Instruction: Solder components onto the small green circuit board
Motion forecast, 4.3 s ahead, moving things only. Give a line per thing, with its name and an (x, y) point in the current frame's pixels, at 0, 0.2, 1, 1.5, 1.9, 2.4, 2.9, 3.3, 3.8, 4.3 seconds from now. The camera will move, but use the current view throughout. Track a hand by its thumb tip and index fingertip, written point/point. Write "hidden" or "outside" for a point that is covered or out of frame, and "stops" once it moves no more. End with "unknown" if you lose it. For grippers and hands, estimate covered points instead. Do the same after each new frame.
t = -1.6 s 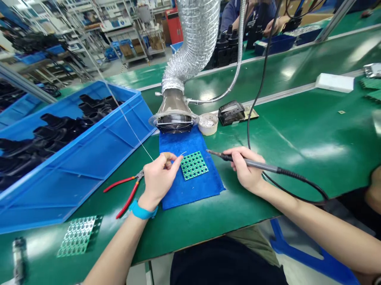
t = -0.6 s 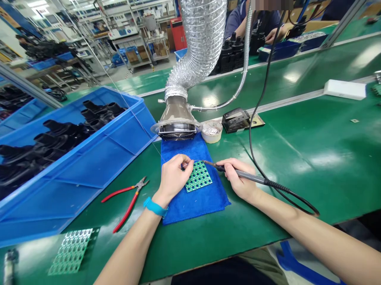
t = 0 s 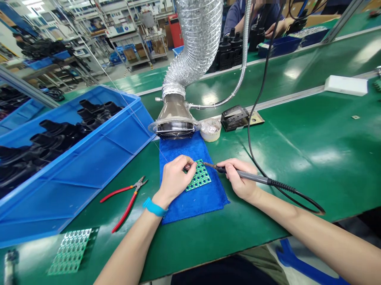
soldering iron: (248, 176) (248, 178) (256, 182) (254, 182) (264, 183) (263, 185) (261, 186) (264, 187) (269, 189) (268, 189)
solder wire: (132, 117) (133, 117) (136, 114) (140, 106) (118, 116) (136, 120) (141, 113) (135, 116) (112, 118) (131, 118)
left hand: (194, 163)/(193, 168) (197, 164)/(197, 168) (195, 169)/(196, 172) (201, 169)/(203, 170) (179, 160)/(175, 162) (201, 173)/(201, 177) (202, 172)/(203, 177) (195, 169)/(197, 170) (186, 167)/(185, 167) (199, 174)/(198, 176)
right hand: (226, 163)/(217, 168) (226, 164)/(217, 169) (232, 168)/(221, 174) (230, 169)/(219, 174) (236, 169)/(224, 174) (236, 172)/(226, 179) (233, 172)/(223, 179) (235, 172)/(225, 179) (239, 175)/(229, 184) (237, 175)/(228, 182)

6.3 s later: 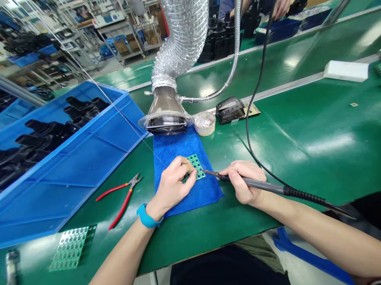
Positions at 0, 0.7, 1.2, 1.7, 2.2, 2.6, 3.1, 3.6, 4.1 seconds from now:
soldering iron: (260, 184) (261, 186) (267, 184) (246, 170) (244, 162) (248, 140) (252, 120) (317, 66) (267, 83)
solder wire: (122, 116) (125, 116) (127, 111) (100, 89) hidden hidden hidden hidden hidden
left hand: (194, 170)/(195, 175) (199, 176)/(200, 180) (183, 162)/(184, 164) (150, 148)/(153, 151) (151, 150)/(154, 145) (163, 153)/(166, 149) (169, 156)/(172, 154) (188, 185)/(189, 155) (181, 175)/(186, 153)
right hand: (230, 170)/(220, 178) (230, 172)/(222, 182) (234, 170)/(223, 179) (230, 156)/(217, 154) (229, 147)/(219, 143) (228, 123)/(217, 120) (242, 105)/(230, 107) (316, 55)/(288, 76) (265, 70)/(258, 83)

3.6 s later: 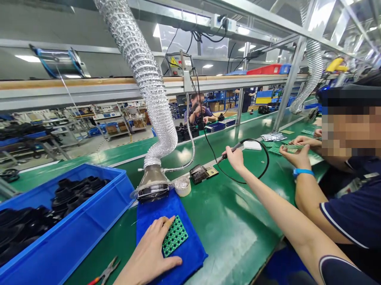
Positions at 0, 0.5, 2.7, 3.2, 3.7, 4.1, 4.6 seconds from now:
soldering iron: (231, 150) (216, 157) (214, 163) stops
small green circuit board: (174, 236) (172, 235) hidden (189, 201) (179, 215) stops
left hand: (175, 256)/(174, 217) (167, 245)/(172, 216) unknown
right hand: (227, 147)/(222, 155) (212, 151)/(211, 157) unknown

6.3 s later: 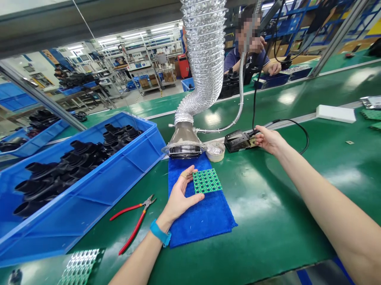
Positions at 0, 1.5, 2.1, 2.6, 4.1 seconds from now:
soldering iron: (257, 131) (242, 184) (239, 183) (238, 182) (252, 180)
right hand: (253, 127)/(258, 131) (217, 176)/(214, 182) (215, 176)/(212, 182) (215, 176)/(213, 182) (227, 166)/(222, 167)

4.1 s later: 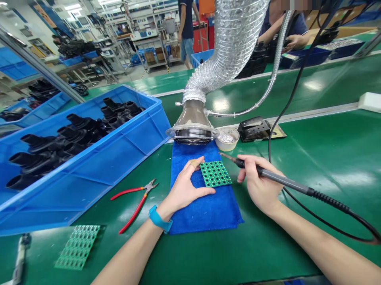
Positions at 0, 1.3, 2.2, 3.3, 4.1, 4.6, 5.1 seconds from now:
soldering iron: (275, 177) (246, 172) stops
left hand: (216, 190)/(205, 157) (209, 188)/(201, 153) stops
right hand: (244, 158)/(236, 158) (221, 181)/(235, 146) (220, 186)/(240, 147) stops

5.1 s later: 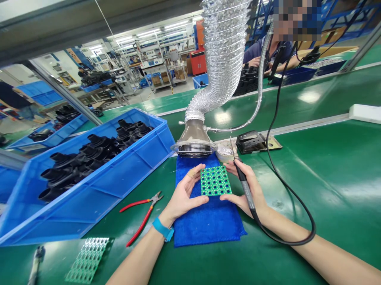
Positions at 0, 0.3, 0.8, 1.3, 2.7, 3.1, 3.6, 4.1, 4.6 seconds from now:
right hand: (219, 197)/(236, 161) (220, 197)/(236, 161) (221, 197)/(237, 161) (221, 198)/(236, 161) (221, 198)/(236, 160) (223, 198)/(236, 160) (227, 197)/(236, 160) stops

